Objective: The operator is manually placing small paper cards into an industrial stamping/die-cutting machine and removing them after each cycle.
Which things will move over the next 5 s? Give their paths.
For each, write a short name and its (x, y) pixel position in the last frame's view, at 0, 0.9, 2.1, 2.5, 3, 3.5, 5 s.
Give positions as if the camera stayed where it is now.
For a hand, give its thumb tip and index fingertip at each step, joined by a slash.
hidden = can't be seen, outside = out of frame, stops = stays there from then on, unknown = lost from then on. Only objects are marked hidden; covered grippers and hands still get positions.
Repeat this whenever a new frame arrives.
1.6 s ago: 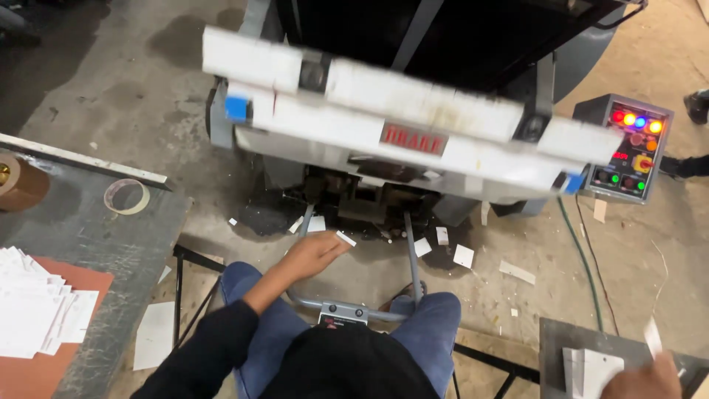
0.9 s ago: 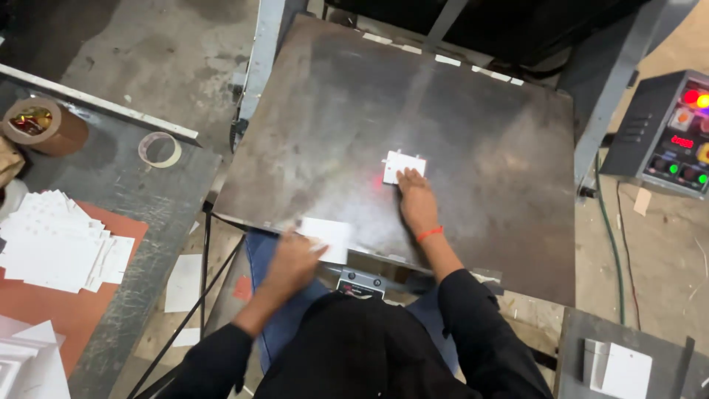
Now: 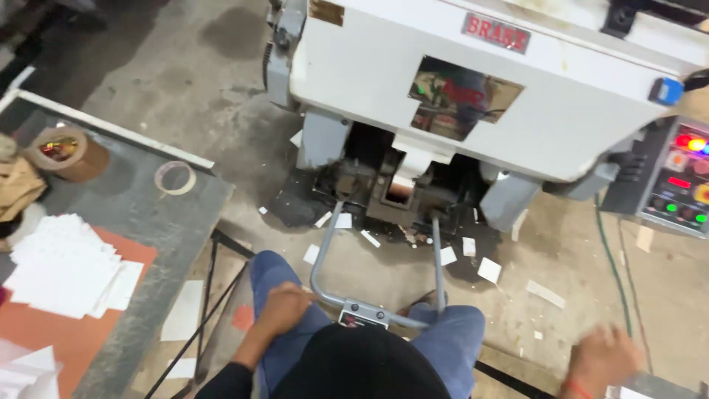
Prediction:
white paper card: hidden outside (445, 88) hidden hidden hidden hidden
left hand: (306, 302)/(306, 291) (366, 253)/(356, 254) (93, 283)/(84, 274) (237, 276)/(236, 272) (346, 285)/(347, 277) (376, 244)/(374, 242) (247, 286)/(246, 276)
right hand: (594, 332)/(599, 331) outside (439, 93)/(449, 83) (559, 276)/(563, 260) outside unknown

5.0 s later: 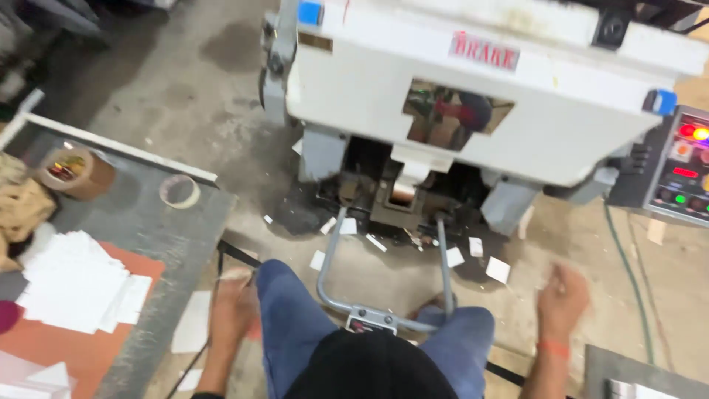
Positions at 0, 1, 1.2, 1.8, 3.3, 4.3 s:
white paper card: hidden hidden (444, 131) (334, 259) hidden hidden
white paper card: (656, 393) outside outside (419, 190) hidden (359, 261)
white paper card: hidden hidden outside outside (661, 396) (416, 196)
left hand: (249, 298)/(248, 288) (380, 283)/(375, 284) (415, 266)/(411, 264) (320, 279)/(331, 264) (349, 275)/(349, 271) (346, 288)/(357, 269)
right hand: (553, 276)/(556, 268) outside outside/(658, 376) (425, 212)/(414, 198) outside (421, 219)/(412, 203)

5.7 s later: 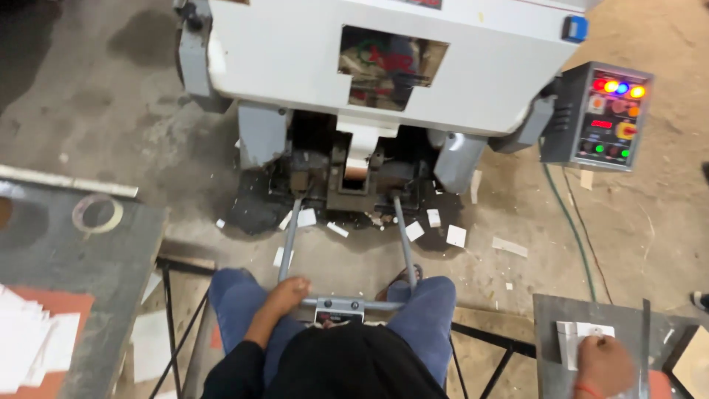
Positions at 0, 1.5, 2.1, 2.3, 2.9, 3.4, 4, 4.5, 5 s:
white paper card: (595, 336) (360, 106) hidden hidden hidden (361, 184) (41, 301) hidden hidden
white paper card: hidden hidden (594, 338) (594, 333) (597, 335) (400, 188) (366, 119) hidden hidden
left hand: (310, 289)/(309, 281) (37, 351)/(28, 336) (305, 306)/(307, 299) (316, 299)/(318, 285) (316, 272)/(318, 270) (376, 226)/(371, 196) (72, 322)/(68, 307) (212, 302)/(205, 285) (321, 289)/(318, 283)
right hand: (592, 337)/(597, 346) (358, 116)/(371, 107) (502, 298)/(504, 292) (571, 328)/(588, 337) (587, 351)/(591, 350) (412, 219)/(403, 196) (359, 131)/(372, 128) (453, 236)/(455, 229) (586, 340)/(599, 342)

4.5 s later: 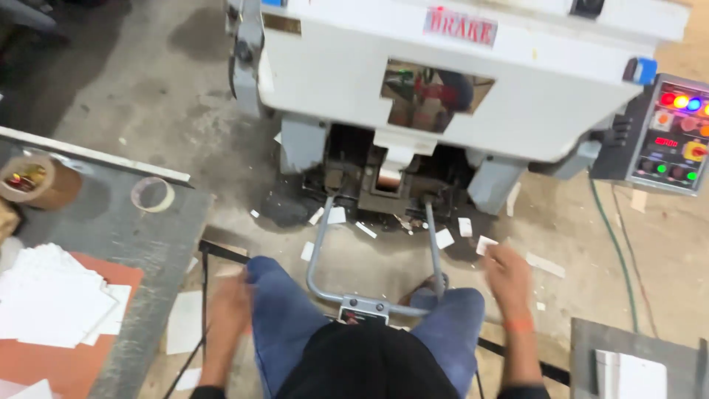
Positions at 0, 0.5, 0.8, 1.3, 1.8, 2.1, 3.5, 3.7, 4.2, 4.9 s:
white paper card: hidden hidden hidden (408, 154) (290, 264) (66, 292) hidden hidden hidden hidden
white paper card: (642, 377) (650, 374) (654, 372) (507, 208) (396, 183) (411, 100) hidden (421, 115) (348, 262) (77, 299)
white paper card: hidden hidden hidden (641, 382) (641, 382) hidden outside (626, 251) (396, 190) hidden
left hand: (244, 293)/(238, 276) (346, 292)/(344, 285) (344, 270)/(346, 266) (425, 206)/(418, 195) (285, 282)/(293, 272) (90, 314)/(83, 308) (361, 253)/(362, 252) (418, 205)/(409, 205) (340, 286)/(352, 268) (108, 316)/(92, 305)
right hand: (489, 253)/(492, 246) (629, 380)/(644, 384) (621, 384)/(627, 382) (523, 239)/(521, 219) (406, 199)/(397, 187) (405, 107)/(416, 104) (681, 370)/(678, 359) (630, 283)/(630, 266) (401, 211)/(394, 196) (451, 91)/(452, 79)

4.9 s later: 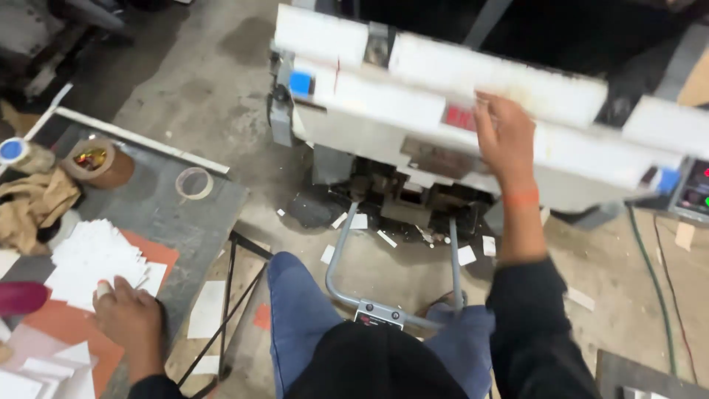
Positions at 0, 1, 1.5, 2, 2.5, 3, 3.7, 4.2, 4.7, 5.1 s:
white paper card: hidden hidden (444, 142) (361, 263) (121, 255) hidden hidden hidden hidden hidden
white paper card: hidden hidden (636, 256) (422, 193) hidden hidden hidden (436, 187) (293, 243) (125, 261)
white paper card: hidden hidden outside outside outside (679, 397) outside (505, 219) (431, 172) hidden
left hand: (137, 293)/(124, 281) (360, 283)/(362, 278) (441, 215)/(446, 215) (349, 285)/(363, 269) (127, 275)/(122, 261) (344, 297)/(345, 289) (362, 271)/(364, 268) (438, 224)/(438, 199) (278, 261)/(283, 251) (125, 286)/(121, 272)

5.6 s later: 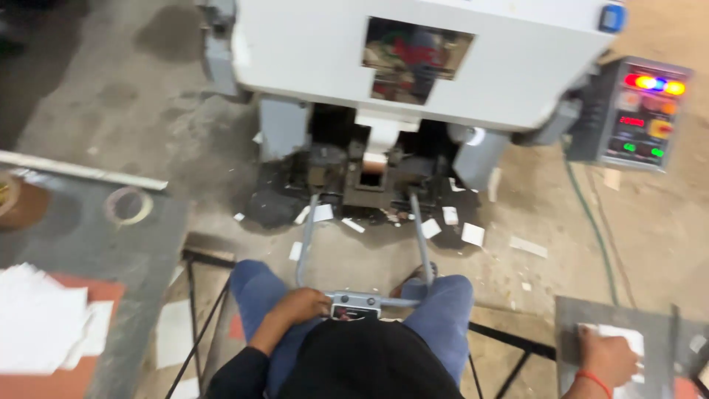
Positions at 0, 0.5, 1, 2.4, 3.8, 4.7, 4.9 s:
white paper card: (623, 342) (624, 341) (605, 241) hidden (385, 193) (69, 303) hidden
white paper card: hidden hidden (624, 351) (624, 351) (415, 190) hidden hidden
left hand: (321, 307)/(326, 300) (319, 261)/(322, 260) (378, 209)/(371, 208) (235, 298)/(231, 283) (393, 247)/(388, 206) (90, 325)/(76, 317) (193, 299)/(184, 294)
right hand: (586, 325)/(607, 341) (601, 349)/(610, 349) (609, 274)/(605, 262) (560, 285)/(568, 281) (427, 217)/(422, 198) (456, 105)/(451, 102) (553, 250)/(557, 243)

